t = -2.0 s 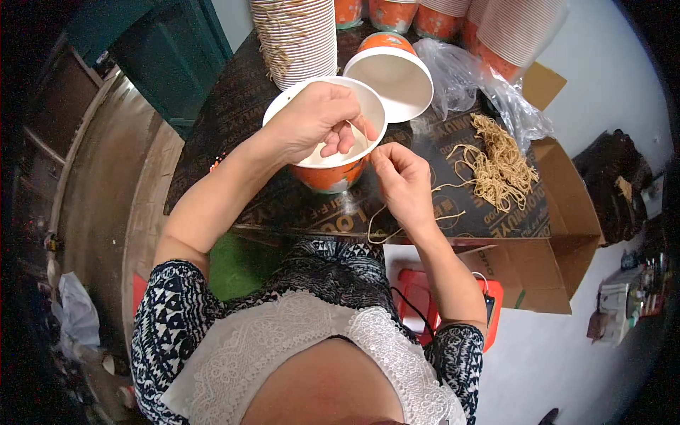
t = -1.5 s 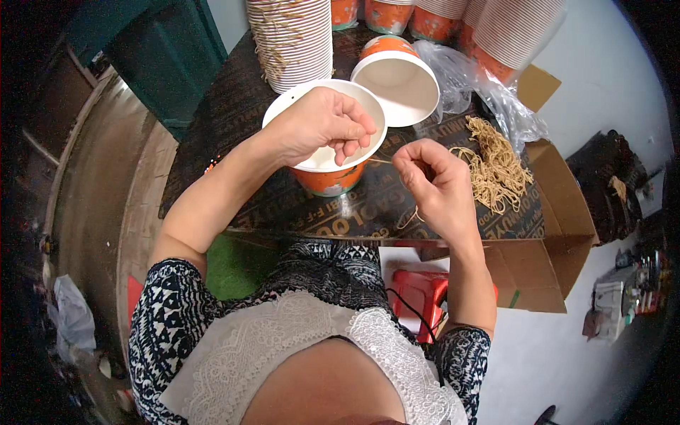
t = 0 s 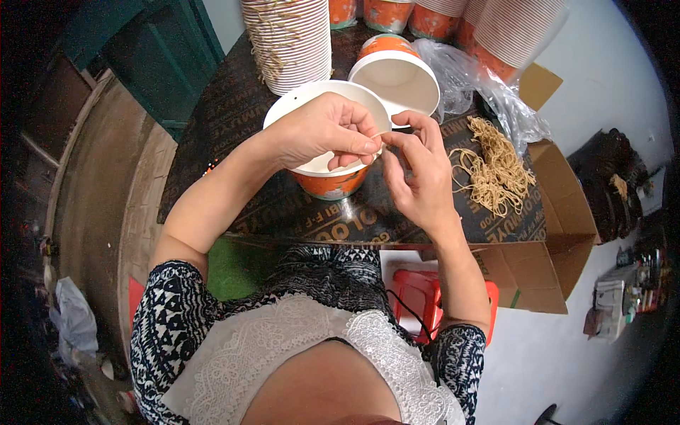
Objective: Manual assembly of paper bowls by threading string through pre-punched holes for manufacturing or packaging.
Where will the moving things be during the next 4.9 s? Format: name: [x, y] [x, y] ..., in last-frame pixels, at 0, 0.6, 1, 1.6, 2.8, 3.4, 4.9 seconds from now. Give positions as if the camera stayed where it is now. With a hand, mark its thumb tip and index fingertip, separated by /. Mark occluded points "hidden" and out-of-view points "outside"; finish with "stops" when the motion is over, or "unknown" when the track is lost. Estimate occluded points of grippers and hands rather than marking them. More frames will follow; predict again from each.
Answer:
piece of tan string: [382, 138] [388, 137] [378, 157] [377, 151] [375, 160] [376, 162] [381, 156]
left hand: [376, 147]/[373, 150] [371, 152]/[372, 148] [371, 147]/[369, 141] [367, 153]/[372, 144] [364, 146]/[371, 139] [364, 154]/[358, 156] [371, 157]/[367, 161]
right hand: [389, 156]/[389, 133] [394, 149]/[397, 145] [381, 170]/[385, 167] [377, 171]/[373, 159] [379, 165]/[385, 162] [385, 168]/[385, 167] [388, 165]/[390, 159]

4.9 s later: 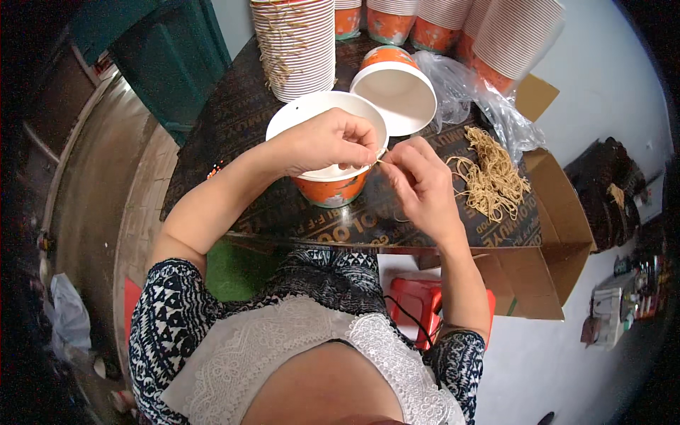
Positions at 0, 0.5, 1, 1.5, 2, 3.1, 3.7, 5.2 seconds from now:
piece of tan string: [380, 161] [378, 158] [373, 161] [376, 155] [384, 151] [366, 162] stops
left hand: [371, 162]/[368, 165] [374, 168]/[361, 175] [371, 159]/[363, 167] [368, 160]/[364, 156] [380, 155]/[378, 151] [358, 164]/[347, 163] [356, 165]/[350, 166] [352, 158]/[353, 170]
right hand: [387, 170]/[389, 164] [382, 164]/[384, 157] [375, 176]/[377, 168] [384, 166]/[380, 152] [388, 160]/[376, 149] [377, 168]/[367, 160] [368, 171]/[365, 168] [372, 172]/[378, 169]

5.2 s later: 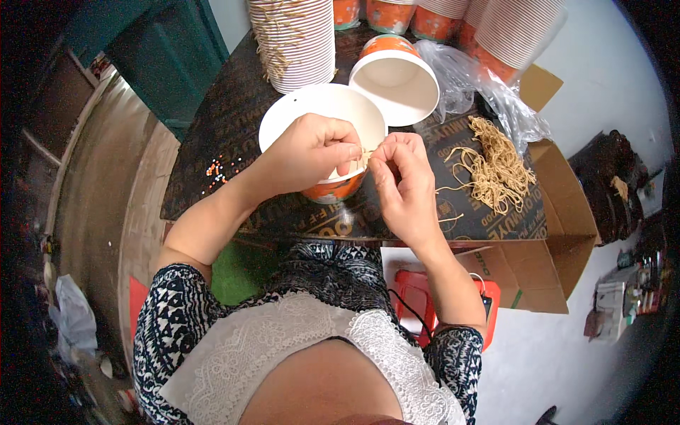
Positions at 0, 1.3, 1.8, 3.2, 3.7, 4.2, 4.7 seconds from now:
orange paper bowl: [324, 140] [330, 142] [329, 142] [331, 140] [326, 128] [334, 124] [334, 124]
piece of tan string: [368, 155] [374, 166] [373, 171] [391, 185] [420, 155] [415, 127] [388, 157]
left hand: [352, 150]/[353, 163] [358, 160]/[358, 161] [368, 159]/[360, 158] [311, 104]/[323, 101] [292, 161]/[288, 151] [373, 204]/[388, 181] [359, 211]/[360, 213]
right hand: [373, 164]/[380, 161] [380, 166]/[385, 163] [375, 169]/[379, 164] [415, 199]/[415, 199] [445, 204]/[433, 214] [448, 148]/[433, 157] [416, 189]/[427, 160]

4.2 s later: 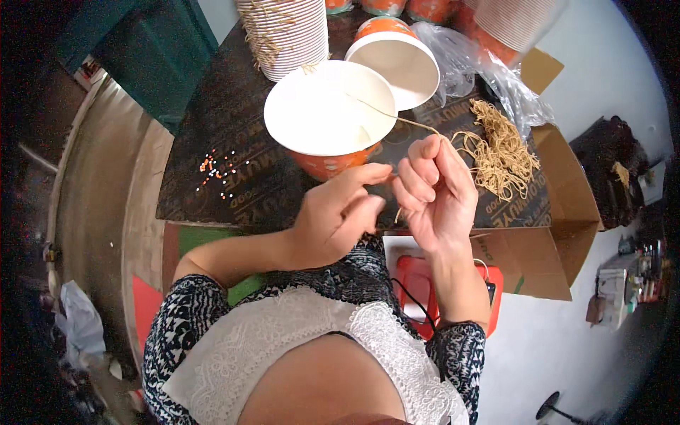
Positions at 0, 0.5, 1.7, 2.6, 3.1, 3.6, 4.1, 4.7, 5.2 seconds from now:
orange paper bowl: [331, 119] [331, 119] [342, 128] [339, 133] [338, 135] [344, 137] stops
piece of tan string: [414, 123] [388, 150] [395, 139] [398, 138] [389, 150] [381, 146] [383, 148] [386, 154] [386, 156]
left hand: [374, 200]/[389, 176] [361, 206]/[361, 207] [342, 121]/[339, 119] [360, 154]/[345, 156] [374, 164]/[374, 159] [381, 162]/[379, 161] [382, 161]/[379, 161] [377, 168]/[377, 159] [376, 161]/[372, 159]
right hand: [449, 144]/[433, 154] [418, 183]/[428, 154] [380, 177]/[385, 182] [385, 177]/[388, 173] [400, 170]/[397, 160] [408, 146]/[408, 131] [391, 160]/[397, 152] [397, 162]/[395, 155] [392, 166]/[388, 157]

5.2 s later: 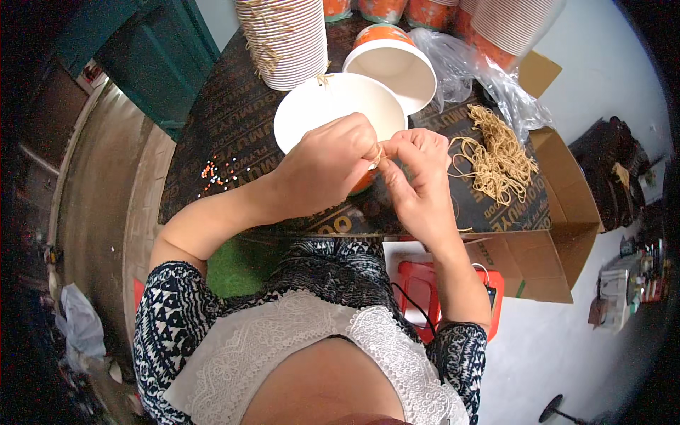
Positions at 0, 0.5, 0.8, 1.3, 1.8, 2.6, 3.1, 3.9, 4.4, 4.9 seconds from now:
orange paper bowl: [341, 131] [341, 130] [342, 131] [341, 131] [335, 132] [339, 134] [339, 138] [346, 138] [348, 135] [312, 125]
piece of tan string: [378, 153] [378, 154] [379, 162] [377, 158] [369, 158] [372, 159] [371, 159] [360, 134] [388, 140] [339, 124]
left hand: [368, 158]/[363, 155] [368, 155]/[360, 151] [368, 159]/[363, 159] [367, 158]/[360, 158] [357, 149]/[348, 152] [358, 164]/[350, 163] [353, 174]/[358, 172] [353, 179]/[358, 175] [315, 150]/[311, 140] [253, 96]/[250, 97]
right hand: [385, 164]/[381, 155] [387, 164]/[386, 152] [380, 161]/[377, 154] [381, 158]/[380, 158] [388, 178]/[388, 174] [380, 164]/[384, 162] [377, 177]/[380, 172] [376, 183]/[377, 181] [386, 193]/[388, 189] [420, 215]/[414, 190]

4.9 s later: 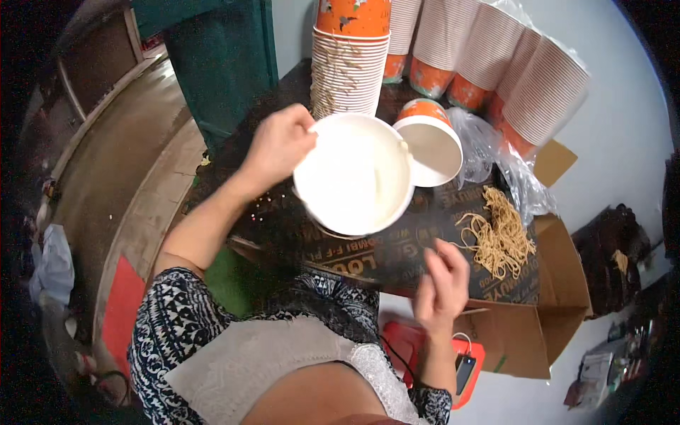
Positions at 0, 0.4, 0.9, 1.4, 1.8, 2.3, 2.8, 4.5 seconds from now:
orange paper bowl: [354, 175] [246, 22] outside hidden hidden hidden hidden hidden
orange paper bowl: [428, 148] [428, 148] [428, 148] [428, 148] [422, 147] [428, 152] [432, 154] [390, 190]
piece of tan string: hidden [437, 260] [437, 260] [437, 260] [437, 260] [437, 260] [437, 260] [463, 272]
left hand: [311, 134]/[308, 133] outside outside [380, 97]/[379, 92] [391, 135]/[382, 127] [391, 156]/[385, 147] [395, 160]/[387, 153] [332, 201]/[316, 166]
right hand: [428, 273]/[429, 251] [483, 275]/[484, 264] [479, 278]/[477, 269] [481, 281]/[481, 273] [458, 242]/[467, 235] [457, 178]/[464, 182] [461, 182]/[464, 183] [460, 308]/[461, 307]

